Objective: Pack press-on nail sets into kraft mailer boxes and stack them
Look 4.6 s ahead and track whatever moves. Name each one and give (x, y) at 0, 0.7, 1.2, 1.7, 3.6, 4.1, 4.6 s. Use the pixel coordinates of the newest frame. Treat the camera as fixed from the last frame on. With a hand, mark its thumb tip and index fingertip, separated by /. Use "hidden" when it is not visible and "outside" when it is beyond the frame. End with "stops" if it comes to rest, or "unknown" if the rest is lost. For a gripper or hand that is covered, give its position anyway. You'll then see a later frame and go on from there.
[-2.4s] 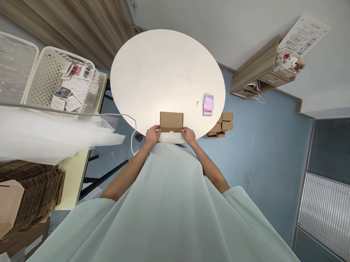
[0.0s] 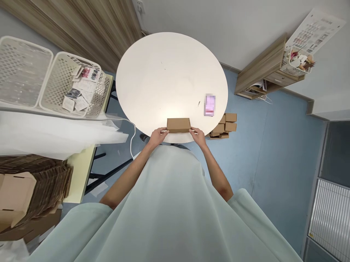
kraft mailer box: (178, 125) (183, 130) (192, 147) (220, 163) (224, 118) stops
left hand: (168, 131)/(168, 128) (174, 135)/(172, 134) (182, 152)/(179, 149) (210, 165)/(206, 160) unknown
right hand: (190, 130)/(189, 127) (192, 133)/(191, 134) (202, 150)/(203, 148) (226, 166)/(227, 165) (227, 122)/(227, 123) (230, 125)/(232, 125) (251, 128)/(252, 129)

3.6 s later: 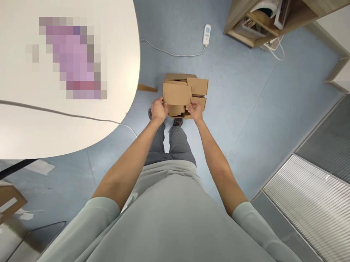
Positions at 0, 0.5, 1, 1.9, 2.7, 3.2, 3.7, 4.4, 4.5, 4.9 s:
right hand: (187, 101)/(189, 102) (186, 109)/(190, 109) (200, 137)/(204, 135) (185, 202)/(190, 189) outside/(20, 260) unknown

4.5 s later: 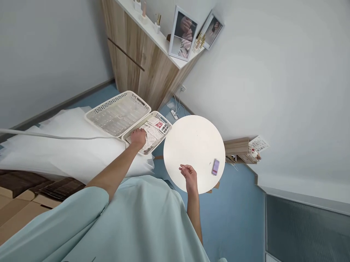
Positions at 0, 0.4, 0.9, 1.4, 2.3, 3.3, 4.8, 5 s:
card of dark press-on nails: hidden (145, 134) (167, 135) (195, 152) (198, 155) (201, 163) (202, 166) (203, 167)
left hand: (144, 136)/(143, 132) (142, 136)/(143, 132) (166, 135)/(164, 133) (196, 152)/(193, 153) (202, 160)/(194, 154) (198, 165)/(196, 161) (201, 167)/(196, 161) (200, 165)/(200, 163)
right hand: (183, 166)/(183, 168) (184, 161)/(183, 162) (189, 156)/(188, 156) (202, 151)/(199, 152) (204, 153)/(201, 155) (210, 158)/(204, 162) (210, 164)/(206, 165) (212, 164)/(207, 164)

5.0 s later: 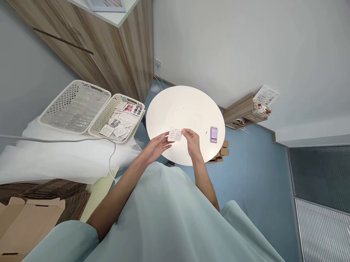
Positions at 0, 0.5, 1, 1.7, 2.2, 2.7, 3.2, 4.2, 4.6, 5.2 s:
card of dark press-on nails: (174, 135) (173, 135) (170, 131) (172, 132) (174, 136) (178, 139) (180, 143) (175, 145) (170, 142) (160, 142)
left hand: (166, 134)/(172, 133) (167, 136)/(176, 136) (174, 138)/(170, 130) (169, 134)/(166, 131) (171, 137)/(167, 135) (177, 140)/(172, 139) (181, 142)/(176, 141) (177, 139)/(174, 144) (171, 133)/(169, 139) (153, 142)/(153, 139)
right hand: (182, 129)/(180, 132) (178, 129)/(175, 132) (173, 129)/(175, 129) (177, 127)/(178, 128) (179, 131)/(180, 131) (183, 134)/(183, 135) (188, 144)/(188, 145) (180, 143)/(177, 142) (171, 139)/(170, 141) (160, 147)/(160, 137)

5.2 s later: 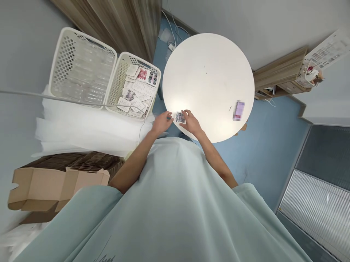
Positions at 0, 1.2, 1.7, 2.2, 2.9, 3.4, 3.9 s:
clear hinged plastic case: hidden hidden hidden hidden (93, 80) (90, 75) (181, 103)
left hand: (173, 119)/(173, 116) (102, 76)/(91, 73) (114, 77)/(100, 75) (103, 64)/(97, 74) (98, 75)/(90, 71) (92, 75)/(75, 68) (174, 106)/(164, 93)
right hand: (180, 123)/(180, 112) (136, 109)/(137, 110) (145, 112)/(145, 113) (150, 113)/(150, 114) (156, 115)/(154, 115) (148, 111)/(148, 112) (191, 102)/(193, 96)

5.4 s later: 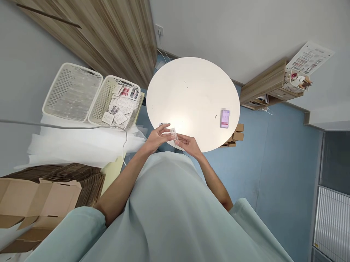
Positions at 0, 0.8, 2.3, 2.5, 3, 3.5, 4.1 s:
card of dark press-on nails: (162, 125) (162, 125) (162, 125) (162, 125) (163, 127) (166, 127) (178, 125)
clear hinged plastic case: (173, 135) (173, 141) (176, 132) (168, 131) (142, 131) (144, 132) (170, 126)
left hand: (176, 137)/(171, 124) (175, 142)/(175, 132) (171, 135)/(168, 121) (163, 135)/(160, 121) (138, 135)/(132, 124) (139, 135)/(134, 124) (166, 129)/(164, 116)
right hand: (175, 142)/(173, 134) (176, 146)/(173, 138) (180, 124)/(178, 130) (172, 122)/(171, 129) (165, 131)/(166, 124) (169, 128)/(169, 126) (183, 125)/(186, 123)

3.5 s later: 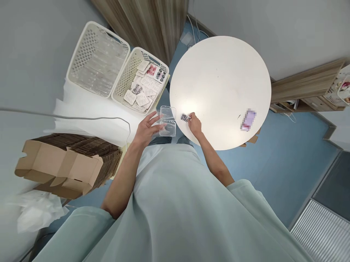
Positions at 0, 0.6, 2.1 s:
card of dark press-on nails: (185, 117) (207, 124) (197, 140)
clear hinged plastic case: (168, 122) (197, 122) (200, 133)
left hand: (164, 125)/(159, 111) (194, 126)/(191, 109) (194, 135)/(195, 119)
right hand: (189, 119)/(189, 117) (212, 126)/(215, 124) (215, 120)/(211, 120)

